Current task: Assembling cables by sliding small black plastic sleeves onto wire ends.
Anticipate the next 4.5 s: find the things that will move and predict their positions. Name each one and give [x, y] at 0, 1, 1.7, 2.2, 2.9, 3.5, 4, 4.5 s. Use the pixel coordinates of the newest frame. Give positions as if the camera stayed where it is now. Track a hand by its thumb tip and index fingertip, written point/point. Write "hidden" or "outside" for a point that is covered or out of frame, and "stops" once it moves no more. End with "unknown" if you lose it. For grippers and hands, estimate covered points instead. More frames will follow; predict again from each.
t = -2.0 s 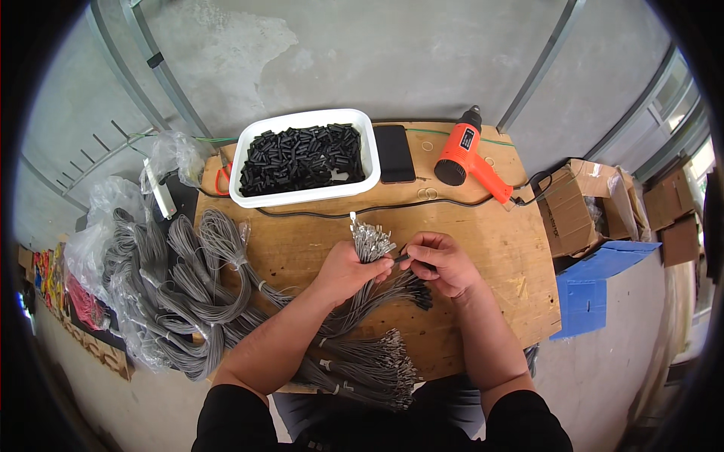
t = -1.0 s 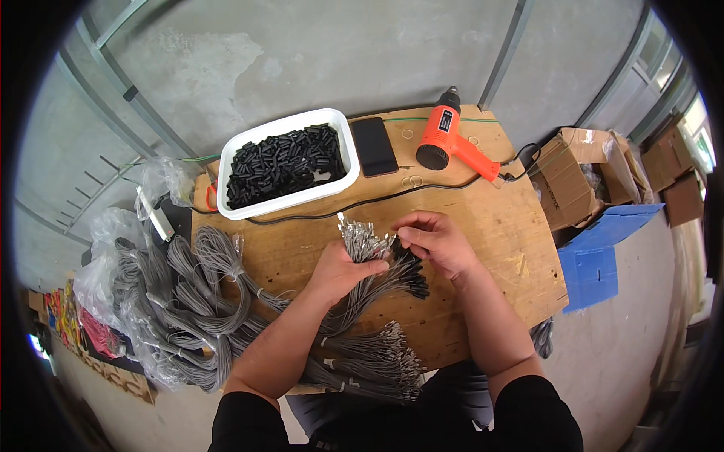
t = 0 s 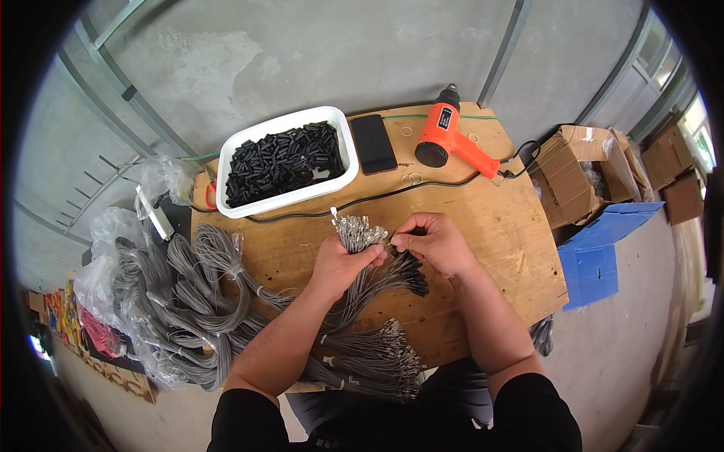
small black plastic sleeve: hidden [418, 214] [393, 232] [393, 236] [394, 235] [395, 239] [393, 237] hidden
right hand: [395, 238]/[398, 238] [422, 207]/[413, 209] [400, 231]/[394, 224] [399, 235]/[393, 228] [403, 235]/[396, 229] [404, 226]/[398, 230] [412, 216]/[406, 221] [423, 208]/[417, 202]

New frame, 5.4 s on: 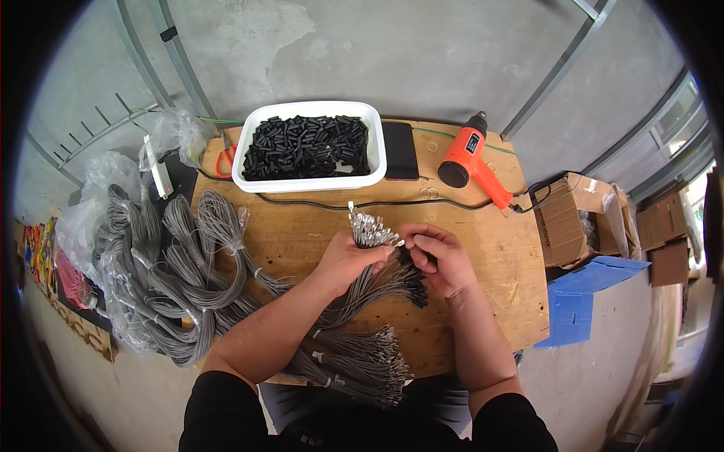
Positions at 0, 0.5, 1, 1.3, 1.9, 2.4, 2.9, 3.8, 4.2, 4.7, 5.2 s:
small black plastic sleeve: hidden hidden hidden hidden hidden hidden hidden hidden [432, 226] [435, 224] [407, 243]
right hand: [416, 240]/[406, 231] [418, 239]/[410, 226] [413, 242]/[407, 234] [412, 243]/[409, 235] [413, 242]/[410, 235] [421, 235]/[417, 234] [419, 235]/[415, 240] [408, 242]/[405, 237] [439, 231]/[432, 218] [440, 223]/[435, 217] [415, 243]/[414, 233]

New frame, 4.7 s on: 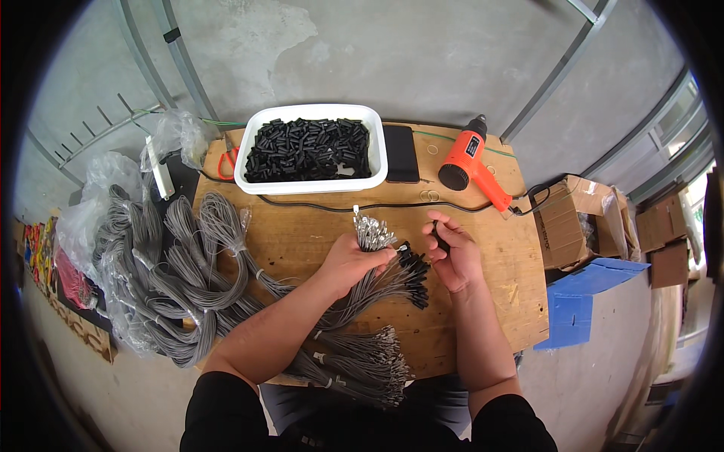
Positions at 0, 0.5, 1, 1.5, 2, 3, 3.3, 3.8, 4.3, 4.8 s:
small black plastic sleeve: [434, 226] [407, 244] [406, 243] [403, 247] [407, 245] [404, 250] [405, 252] [405, 246] hidden hidden
right hand: [440, 225]/[435, 219] [415, 244]/[414, 235] [411, 246]/[410, 237] [409, 246]/[406, 238] [419, 237]/[414, 237] [416, 240]/[409, 245] [415, 242]/[408, 244] [423, 233]/[419, 229] [407, 247]/[403, 236] [406, 253]/[406, 248]

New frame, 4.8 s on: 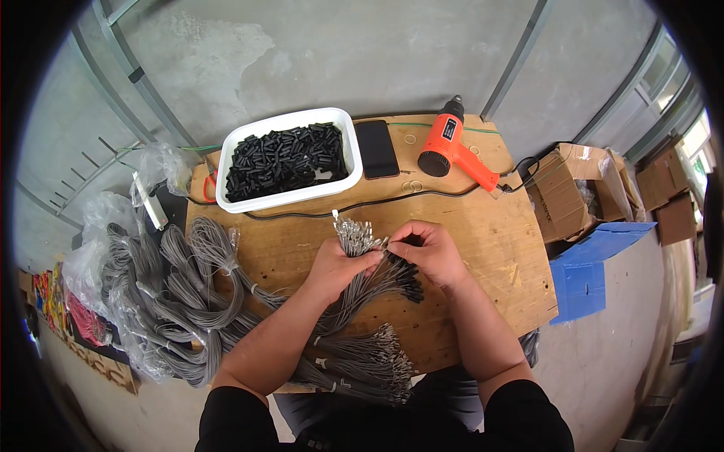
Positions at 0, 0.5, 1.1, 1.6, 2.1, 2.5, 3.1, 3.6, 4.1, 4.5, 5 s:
small black plastic sleeve: hidden [433, 212] [393, 239] [391, 242] [389, 244] [392, 243] [394, 246] [390, 244] [387, 242] hidden hidden
right hand: [393, 249]/[392, 244] [442, 205]/[433, 197] [401, 236]/[397, 232] [398, 238]/[395, 233] [396, 239]/[395, 236] [401, 234]/[401, 232] [402, 233]/[398, 239] [407, 230]/[403, 228] [393, 245]/[394, 244] [434, 214]/[424, 206] [425, 215]/[416, 209]

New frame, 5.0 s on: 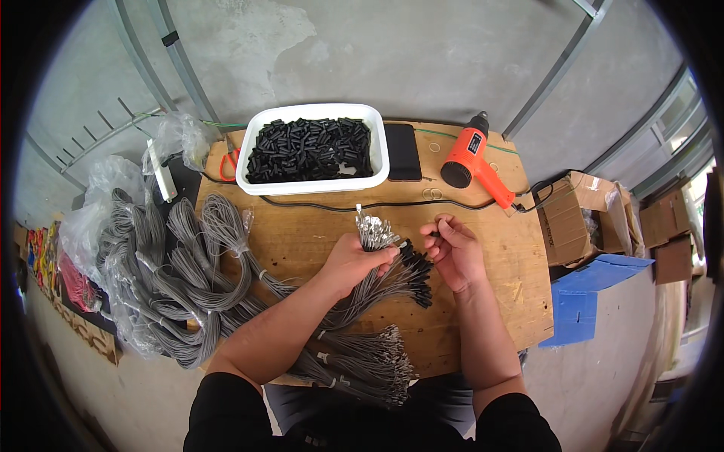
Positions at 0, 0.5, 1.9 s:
small black plastic sleeve: [434, 234] [409, 241] [407, 243]
right hand: [443, 222]/[435, 216] [417, 242]/[414, 236] [416, 240]/[414, 238]

